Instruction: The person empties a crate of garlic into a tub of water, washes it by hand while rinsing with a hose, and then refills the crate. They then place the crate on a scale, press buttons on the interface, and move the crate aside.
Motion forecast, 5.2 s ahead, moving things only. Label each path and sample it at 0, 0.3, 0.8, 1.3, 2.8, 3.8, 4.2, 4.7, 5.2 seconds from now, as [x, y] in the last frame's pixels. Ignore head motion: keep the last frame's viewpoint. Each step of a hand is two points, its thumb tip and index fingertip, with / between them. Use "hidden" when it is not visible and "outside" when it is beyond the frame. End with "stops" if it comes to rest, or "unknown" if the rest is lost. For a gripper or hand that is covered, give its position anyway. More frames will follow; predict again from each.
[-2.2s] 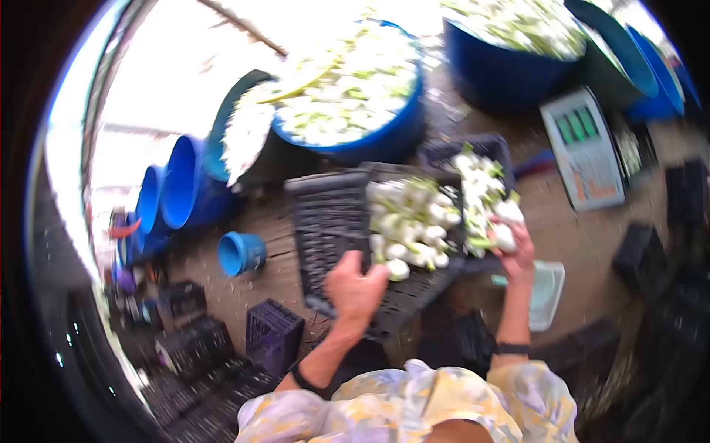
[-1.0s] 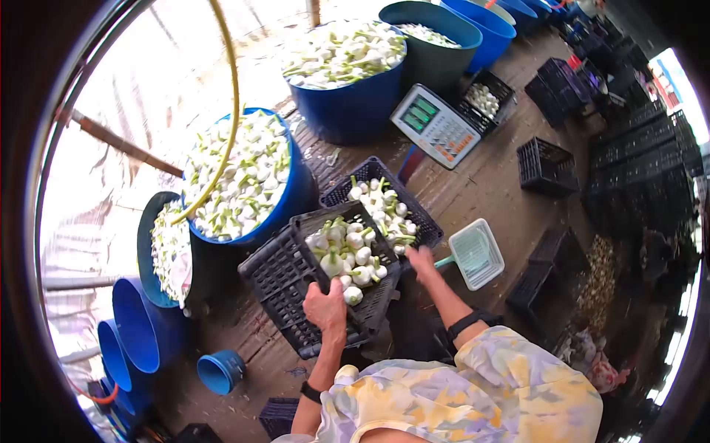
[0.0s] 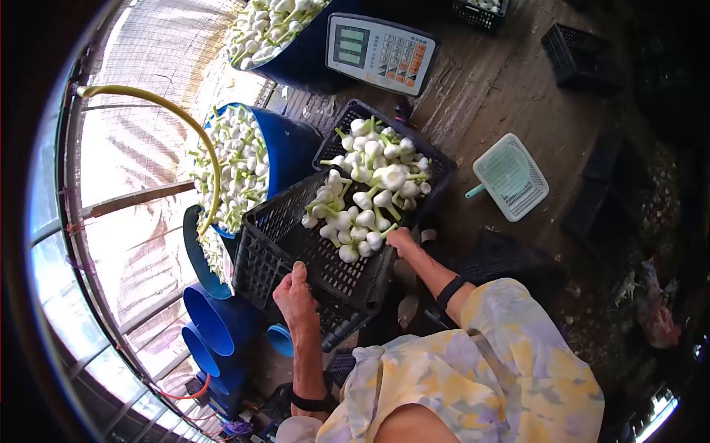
black plastic crate: [316, 255] [308, 260] [294, 273] [292, 270] [282, 278] [273, 338] [317, 302] stops
pile of garlic bulbs: [353, 216] [344, 228] [348, 212] [343, 206] [397, 170] stops
left hand: [296, 263]/[305, 282] [297, 270]/[307, 291] [289, 277]/[296, 304] [277, 282]/[284, 304] [286, 304]/[289, 324] [274, 361]/[274, 359] [286, 363]/[286, 363] [265, 223]/[248, 213] [289, 180]/[281, 170]
right hand: [387, 241]/[389, 240] [385, 253]/[387, 249] [375, 254]/[377, 253] [365, 244]/[367, 242] [357, 258]/[357, 258] [326, 331]/[331, 328] [419, 318]/[422, 318] [384, 240]/[390, 233] [370, 159]/[375, 143]

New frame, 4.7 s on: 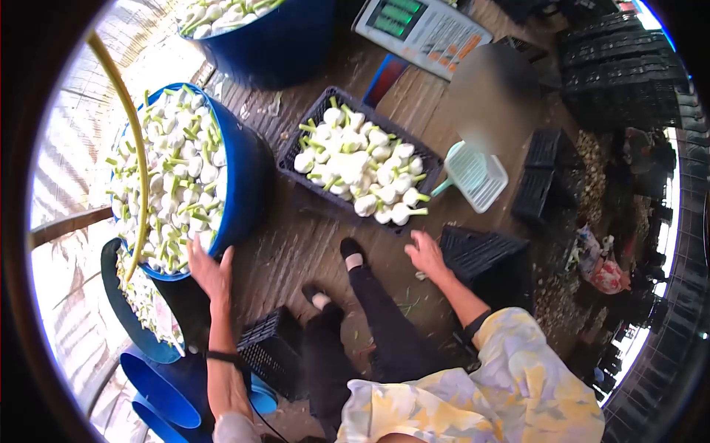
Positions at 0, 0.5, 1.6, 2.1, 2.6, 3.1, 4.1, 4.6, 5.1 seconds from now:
dark purple crate of garlic: [361, 161] [361, 161] [365, 155] [369, 148] [369, 148] [369, 148] [369, 148] [375, 157] [368, 167]
left hand: [226, 256]/[195, 242] [246, 186]/[235, 170] [248, 186]/[238, 172] [237, 189]/[227, 173] [248, 179]/[239, 164] [250, 178]/[241, 165] [312, 89]/[306, 96] [326, 99]/[324, 117] [310, 102]/[308, 128]
right hand: [407, 251]/[411, 240] [362, 151]/[370, 130] [422, 141]/[430, 137] [366, 157]/[375, 145] [364, 110]/[372, 98] [429, 170]/[434, 177] [471, 184]/[460, 194] [451, 174]/[442, 183] [454, 181]/[441, 192]

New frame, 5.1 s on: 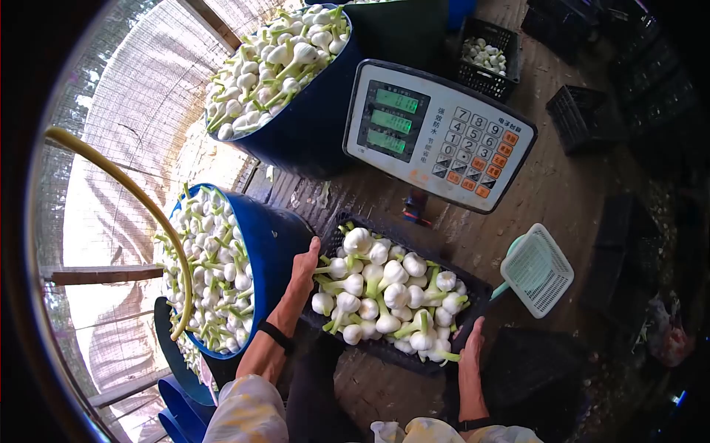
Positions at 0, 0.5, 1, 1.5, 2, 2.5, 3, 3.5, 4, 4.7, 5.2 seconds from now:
dark purple crate of garlic: [392, 293] [401, 277] [402, 285] [405, 340] [407, 351] [416, 374] [413, 368] [413, 369] [421, 360] [405, 350] [400, 309]
pile of garlic bulbs: [388, 295] [399, 277] [400, 283] [396, 342] [403, 373] [413, 400] [402, 394] [402, 392] [412, 389] [400, 381] [395, 307]
left hand: [316, 238]/[321, 260] [339, 225]/[340, 239] [349, 243]/[352, 247] [384, 317]/[380, 315] [447, 374]/[443, 361] [437, 392]/[435, 382] [423, 391]/[417, 385] [420, 390]/[415, 383] [436, 384]/[437, 376] [436, 375]/[430, 361] [336, 269]/[330, 275]
right hand: [483, 316]/[466, 328] [485, 301]/[468, 312] [489, 304]/[473, 315] [464, 387]/[449, 389] [416, 415]/[406, 403] [403, 426]/[397, 425] [494, 206]/[506, 186] [476, 167]/[486, 164] [454, 414]/[449, 416] [434, 423]/[425, 412] [482, 360]/[465, 358]

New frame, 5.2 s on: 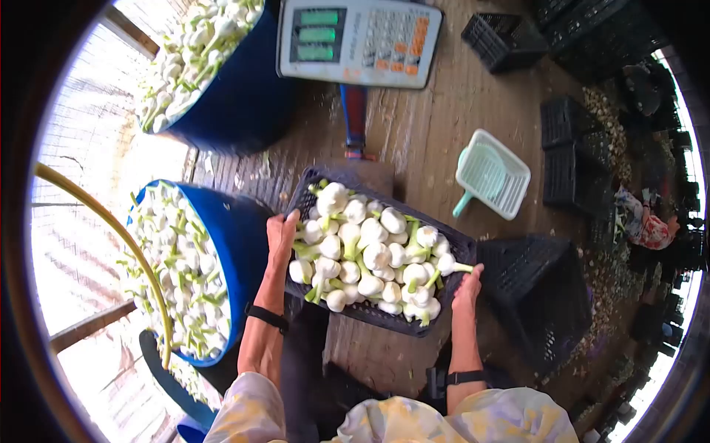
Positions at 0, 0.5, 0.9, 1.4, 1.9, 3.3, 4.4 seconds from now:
dark purple crate of garlic: [377, 251] [353, 211] [348, 227] stops
pile of garlic bulbs: [372, 251] [352, 214] [348, 228] stops
white garlic bulb: hidden hidden hidden hidden hidden [268, 272] [303, 199]
left hand: [298, 214]/[294, 226] [276, 183]/[274, 198] [271, 249]/[256, 235] outside [218, 425]/[227, 427] [197, 338]/[202, 362] [196, 339]/[203, 361]
right hand: [481, 267]/[463, 275] [438, 193]/[431, 210] [430, 224]/[442, 223] [551, 355]/[550, 351] [288, 343]/[296, 331] [256, 249]/[262, 242] [300, 182]/[311, 183]

